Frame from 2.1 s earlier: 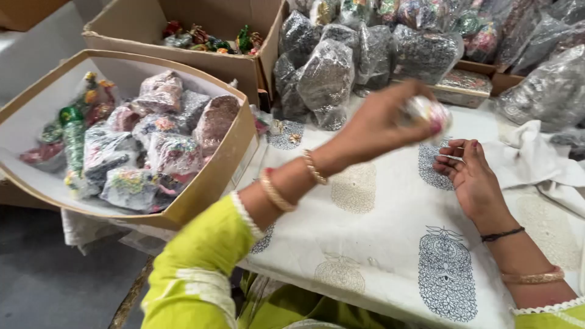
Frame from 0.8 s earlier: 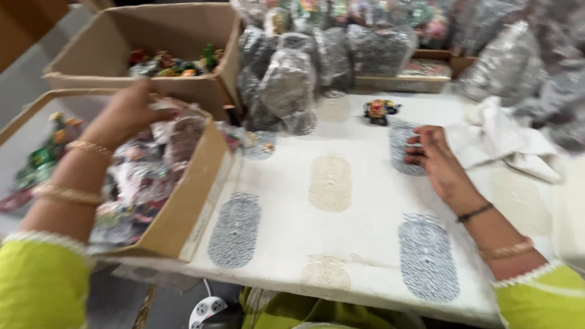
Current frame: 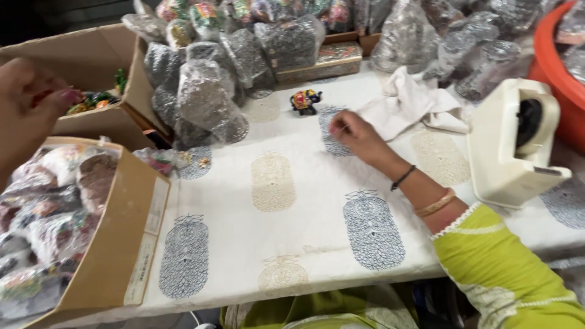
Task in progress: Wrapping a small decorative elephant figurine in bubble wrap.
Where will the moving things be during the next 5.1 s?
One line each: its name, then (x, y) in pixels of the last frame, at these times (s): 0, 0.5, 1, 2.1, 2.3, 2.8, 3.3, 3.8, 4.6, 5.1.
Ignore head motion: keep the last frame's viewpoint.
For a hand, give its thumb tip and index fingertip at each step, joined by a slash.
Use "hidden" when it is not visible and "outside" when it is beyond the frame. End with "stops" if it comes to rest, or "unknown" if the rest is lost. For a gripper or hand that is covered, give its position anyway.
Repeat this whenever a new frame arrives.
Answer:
left hand: (73, 95)/(59, 96) (367, 121)/(364, 112) (380, 160)/(380, 156) (381, 164)/(383, 159) (380, 165)/(383, 160) (382, 163)/(385, 157) (375, 161)/(379, 155) (380, 160)/(384, 152) (382, 159)/(387, 152) (385, 159)/(388, 153)
right hand: (331, 130)/(333, 126) (343, 199)/(342, 171) outside outside outside outside outside outside outside outside

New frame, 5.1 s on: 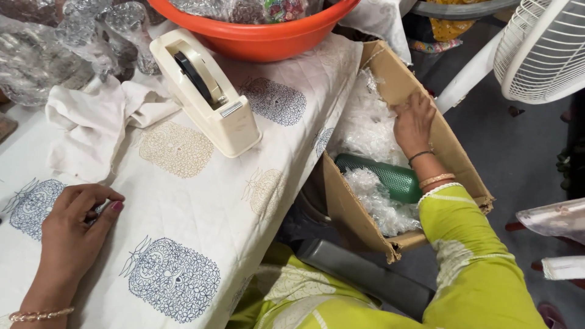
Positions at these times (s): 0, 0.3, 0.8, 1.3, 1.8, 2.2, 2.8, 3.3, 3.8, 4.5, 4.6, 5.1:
clear bubble wrap sheet: hidden hidden hidden hidden (402, 110) (393, 122) (365, 147) (355, 140) (343, 157) (56, 191) (16, 191) (10, 161)
left hand: (120, 207)/(117, 198) (121, 207)/(119, 199) (120, 209)/(118, 199) (122, 204)/(119, 196) (123, 204)/(122, 196) (130, 198)/(126, 190) (360, 161)/(349, 145) (343, 154)/(343, 136) (313, 155)/(305, 150) (65, 215)/(50, 203) (28, 206)/(9, 206) outside
right hand: (399, 113)/(393, 104) (361, 116)/(358, 109) (310, 147)/(302, 134) (345, 118)/(349, 114) (403, 95)/(404, 100) (415, 98)/(406, 100) (386, 135)/(383, 118) (380, 136)/(370, 118) (365, 148)/(364, 131) (73, 150)/(51, 153) (16, 139)/outside (34, 126)/(17, 113)

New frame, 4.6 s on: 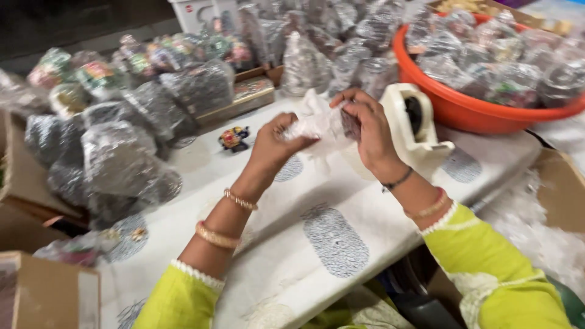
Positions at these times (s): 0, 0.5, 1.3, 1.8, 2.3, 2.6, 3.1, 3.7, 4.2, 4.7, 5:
clear bubble wrap sheet: (320, 130) (317, 112) (326, 133) (323, 141) (332, 127) (330, 130) (334, 140) (333, 117) (340, 128) (309, 146) (316, 139)
left hand: (316, 141)/(306, 135) (269, 108)/(265, 111) (300, 124)/(298, 127) (307, 113)/(292, 100) (318, 123)/(306, 121) (315, 119)/(311, 112) (320, 122)/(316, 125) (278, 93)/(279, 90) (340, 149)/(332, 125) (306, 124)/(313, 123) (312, 123)/(309, 121)
right hand: (348, 104)/(336, 101) (335, 100)/(334, 89) (346, 98)/(346, 88) (320, 121)/(330, 105) (339, 117)/(342, 103) (336, 123)/(334, 104) (333, 120)/(329, 111) (360, 89)/(353, 93) (361, 90)/(358, 89) (380, 88)/(380, 79) (330, 120)/(320, 106)

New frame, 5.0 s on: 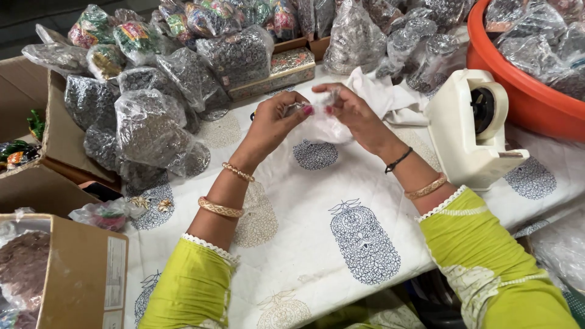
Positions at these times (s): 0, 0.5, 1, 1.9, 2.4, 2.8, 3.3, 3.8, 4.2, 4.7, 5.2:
clear bubble wrap sheet: (315, 130) (308, 119) (310, 109) (328, 121) (331, 139) (321, 135) (312, 140) (305, 155) (318, 147) (318, 147) (325, 142)
left hand: (310, 112)/(308, 110) (294, 101)/(290, 104) (257, 93)/(258, 91) (264, 125)/(262, 108) (277, 143)/(286, 121) (276, 136)/(282, 123) (264, 123)/(270, 116) (266, 126)/(275, 128) (256, 122)/(273, 108) (270, 162)/(275, 157) (292, 137)/(286, 143)
right hand: (330, 109)/(320, 94) (350, 85)/(347, 88) (381, 62)/(374, 66) (361, 76)/(365, 75) (393, 55)/(399, 58) (298, 166)/(294, 144) (280, 185)/(287, 182) (285, 158)/(288, 149) (302, 187)/(310, 164) (308, 184)/(299, 145) (302, 137)/(301, 135)

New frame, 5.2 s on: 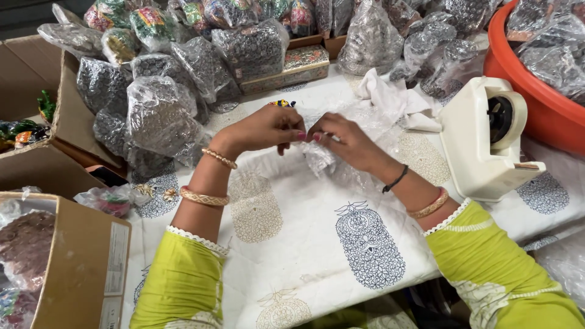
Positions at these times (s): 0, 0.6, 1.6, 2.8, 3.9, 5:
clear bubble wrap sheet: (338, 144) (341, 141) (318, 140) (330, 141) (327, 141) (319, 135)
left hand: (305, 138)/(298, 144) (309, 151)/(307, 145) (310, 111)/(305, 117) (336, 114)/(326, 107) (323, 95)/(315, 94) (308, 106)/(316, 95)
right hand: (315, 138)/(314, 136) (319, 142)/(322, 136) (320, 130)/(319, 120) (338, 119)/(334, 107) (330, 118)/(324, 111) (341, 100)/(348, 80)

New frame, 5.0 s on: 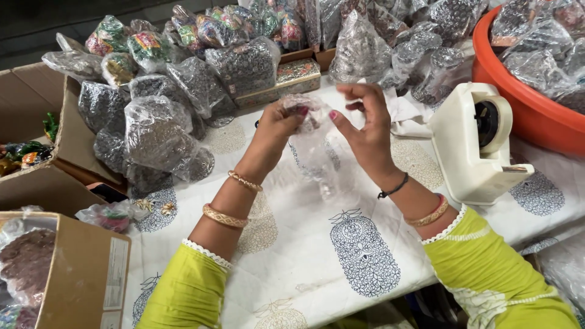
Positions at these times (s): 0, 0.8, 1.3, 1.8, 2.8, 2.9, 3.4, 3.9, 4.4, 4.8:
clear bubble wrap sheet: (315, 146) (310, 157) (313, 160) (315, 165) (323, 161) (320, 161) (305, 143) (314, 135) (320, 147) (331, 153)
left hand: (304, 118)/(311, 108) (318, 124)/(316, 124) (308, 118)/(314, 123) (315, 118)/(315, 134) (324, 135)/(316, 148) (320, 129)/(313, 143) (281, 108)/(283, 121) (274, 97)/(267, 97) (316, 190)/(309, 165) (324, 161)/(317, 157)
right hand: (334, 111)/(339, 93) (335, 109)/(336, 102) (329, 118)/(329, 109) (327, 117)/(326, 110) (350, 102)/(346, 101) (352, 102)/(342, 101) (339, 115)/(335, 110) (360, 98)/(352, 102) (348, 116)/(353, 96) (368, 99)/(371, 89)

